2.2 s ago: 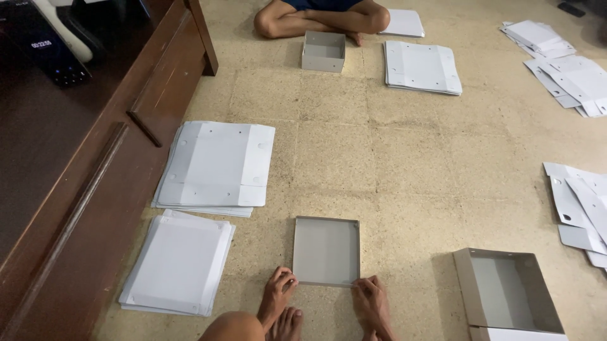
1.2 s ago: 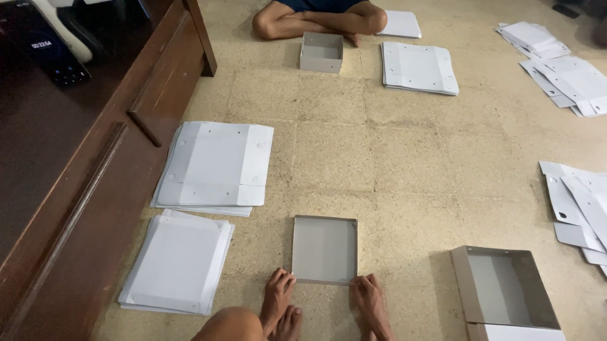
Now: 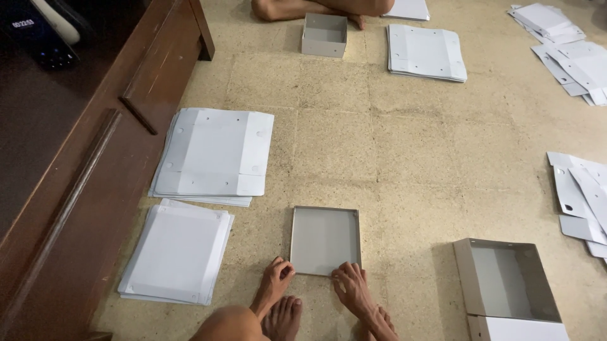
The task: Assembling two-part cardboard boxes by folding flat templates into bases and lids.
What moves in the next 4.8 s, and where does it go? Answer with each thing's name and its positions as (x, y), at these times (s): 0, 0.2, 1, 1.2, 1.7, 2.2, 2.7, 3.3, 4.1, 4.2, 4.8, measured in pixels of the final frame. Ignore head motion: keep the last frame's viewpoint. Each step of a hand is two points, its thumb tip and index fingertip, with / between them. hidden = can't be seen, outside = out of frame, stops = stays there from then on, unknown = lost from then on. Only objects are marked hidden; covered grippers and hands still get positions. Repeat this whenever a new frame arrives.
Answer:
left hand: (295, 286)/(293, 284) (292, 277)/(291, 266) (292, 272)/(288, 267) (291, 272)/(289, 267) (291, 273)/(292, 269) (290, 272)/(290, 265) (289, 273)/(285, 262) (289, 273)/(280, 265) (291, 274)/(284, 267) (292, 274)/(285, 267) (293, 276)/(288, 272)
right hand: (335, 281)/(333, 276) (322, 279)/(321, 275) (296, 275)/(293, 270) (295, 277)/(293, 271) (295, 277)/(295, 274) (296, 278)/(295, 273) (298, 280)/(297, 275) stops

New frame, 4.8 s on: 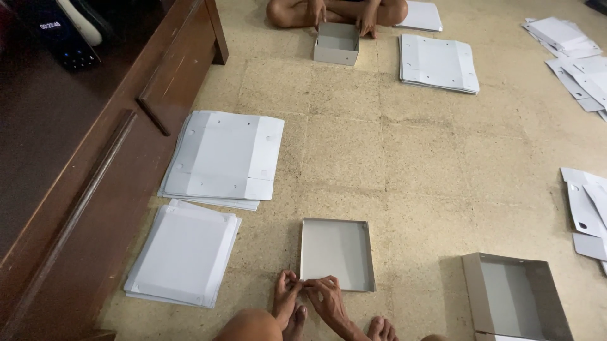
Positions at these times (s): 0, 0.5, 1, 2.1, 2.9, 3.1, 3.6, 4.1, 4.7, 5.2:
shallow cardboard box lid: (337, 255) (337, 253) (339, 253) (339, 255) (340, 253) (340, 254) (342, 254) (340, 253) (324, 254) (324, 255)
left hand: (300, 283)/(296, 278) (299, 283)/(295, 280) (301, 283)/(300, 277) (302, 287)/(303, 282) (305, 291)/(306, 285) (305, 291)/(307, 285) (307, 293)/(311, 284) (311, 295)/(304, 292) (317, 287)/(316, 290) (322, 288)/(321, 286)
right hand: (307, 292)/(304, 285) (305, 291)/(302, 286) (306, 291)/(303, 286) (305, 291)/(304, 288) (308, 293)/(307, 286) (310, 292)/(308, 284) (322, 292)/(315, 290) (354, 290)/(351, 286) (333, 293)/(330, 289) (330, 292)/(329, 290)

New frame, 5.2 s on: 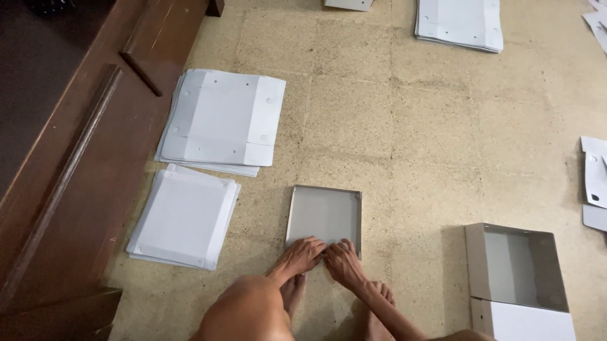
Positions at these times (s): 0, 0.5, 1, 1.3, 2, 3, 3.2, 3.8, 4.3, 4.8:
shallow cardboard box lid: (324, 221) (326, 221) (327, 219) (326, 220) (325, 222) (323, 219) (321, 218) (321, 218) (320, 209) (319, 214)
left hand: (321, 253)/(320, 251) (322, 252)/(318, 250) (323, 254)/(320, 250) (325, 255)/(320, 251) (322, 256)/(319, 253) (351, 250)/(353, 234) (352, 222)/(351, 199) (344, 209)/(354, 187) (350, 243)/(351, 221) (347, 257)/(347, 248)
right hand: (328, 257)/(328, 254) (348, 258)/(344, 255) (338, 257)/(335, 255) (336, 258)/(334, 256) (360, 258)/(358, 247) (357, 247)/(358, 241) (357, 221)/(361, 208) (353, 207)/(352, 193) (353, 250)/(355, 236) (350, 255)/(350, 247)

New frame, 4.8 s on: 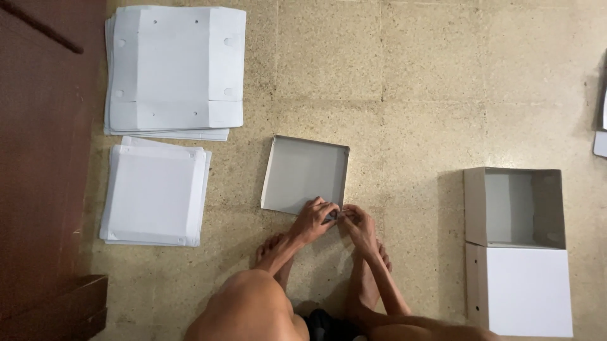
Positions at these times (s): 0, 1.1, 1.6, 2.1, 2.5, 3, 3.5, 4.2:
shallow cardboard box lid: (304, 177) (306, 177) (304, 175) (307, 172) (309, 174) (307, 173) (315, 177) (319, 173)
left hand: (337, 221)/(338, 212) (340, 219)/(341, 215) (334, 219)/(336, 214) (333, 221)/(334, 218) (331, 224)/(332, 220) (330, 226)/(328, 218) (300, 224)/(302, 221) (297, 208)/(292, 211)
right hand: (341, 218)/(341, 209) (342, 213)/(344, 205) (341, 219)/(341, 209) (345, 235)/(350, 227) (347, 239)/(353, 231) (338, 231)/(340, 224) (347, 213)/(342, 202) (317, 211)/(314, 211)

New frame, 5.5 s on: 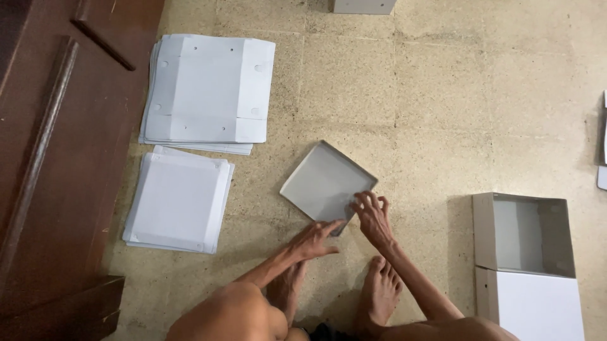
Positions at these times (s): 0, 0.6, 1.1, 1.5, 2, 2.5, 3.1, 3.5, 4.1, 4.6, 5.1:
shallow cardboard box lid: (328, 188) (325, 174) (340, 185) (335, 183) (344, 142) (349, 107) (349, 99) (350, 98) (372, 109) stops
deep cardboard box base: (524, 234) (524, 234) (524, 234) (524, 234) (524, 234) (524, 234) (524, 234) (524, 234) (524, 234) (524, 234) (502, 216)
left hand: (334, 245)/(338, 227) (298, 204)/(291, 191) (318, 217)/(314, 206) (302, 197)/(298, 191) (305, 156)/(304, 153) (311, 121)/(310, 118) (315, 114)/(313, 112) (320, 110)/(304, 110) (389, 139)/(394, 112) (485, 185)/(515, 150) (502, 215)/(464, 202)
right hand: (359, 212)/(352, 209) (359, 203)/(364, 192) (365, 205)/(377, 190) (367, 205)/(372, 194) (376, 162)/(381, 152) (379, 133)/(382, 122) (381, 121)/(381, 111) (383, 124)/(385, 115) (478, 161)/(473, 153) (595, 245)/(602, 235) (555, 238)/(557, 230)

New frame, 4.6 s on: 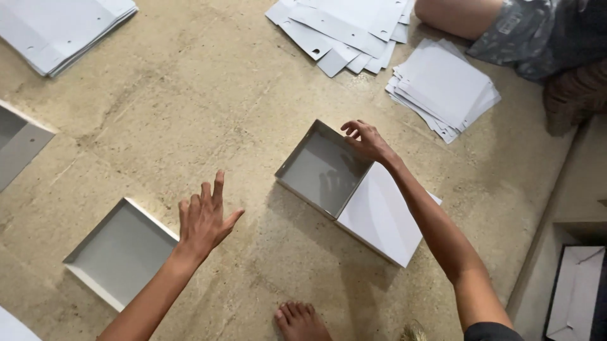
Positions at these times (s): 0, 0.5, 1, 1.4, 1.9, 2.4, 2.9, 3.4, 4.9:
shallow cardboard box lid: (125, 258) (125, 258) (125, 258) (125, 258) (125, 258) (125, 258) (125, 258) (125, 258) (114, 317)
deep cardboard box base: (324, 170) (304, 167) (280, 165) (253, 170) (196, 241) (212, 282) (207, 272) (216, 276) (216, 276)
left hand: (240, 213)/(220, 174) (292, 186)/(273, 197) (255, 188)/(248, 188) (203, 205)/(192, 194) (122, 310)/(113, 298) outside/(142, 338) (137, 337)/(133, 331) (89, 300)/(79, 301) outside
right hand: (344, 141)/(340, 130) (335, 149)/(331, 141) (320, 148)/(314, 142) (294, 167)/(287, 157) (220, 251)/(217, 235) (225, 288)/(224, 274) (209, 282)/(213, 261) (161, 232)/(168, 218) (154, 269)/(150, 257)

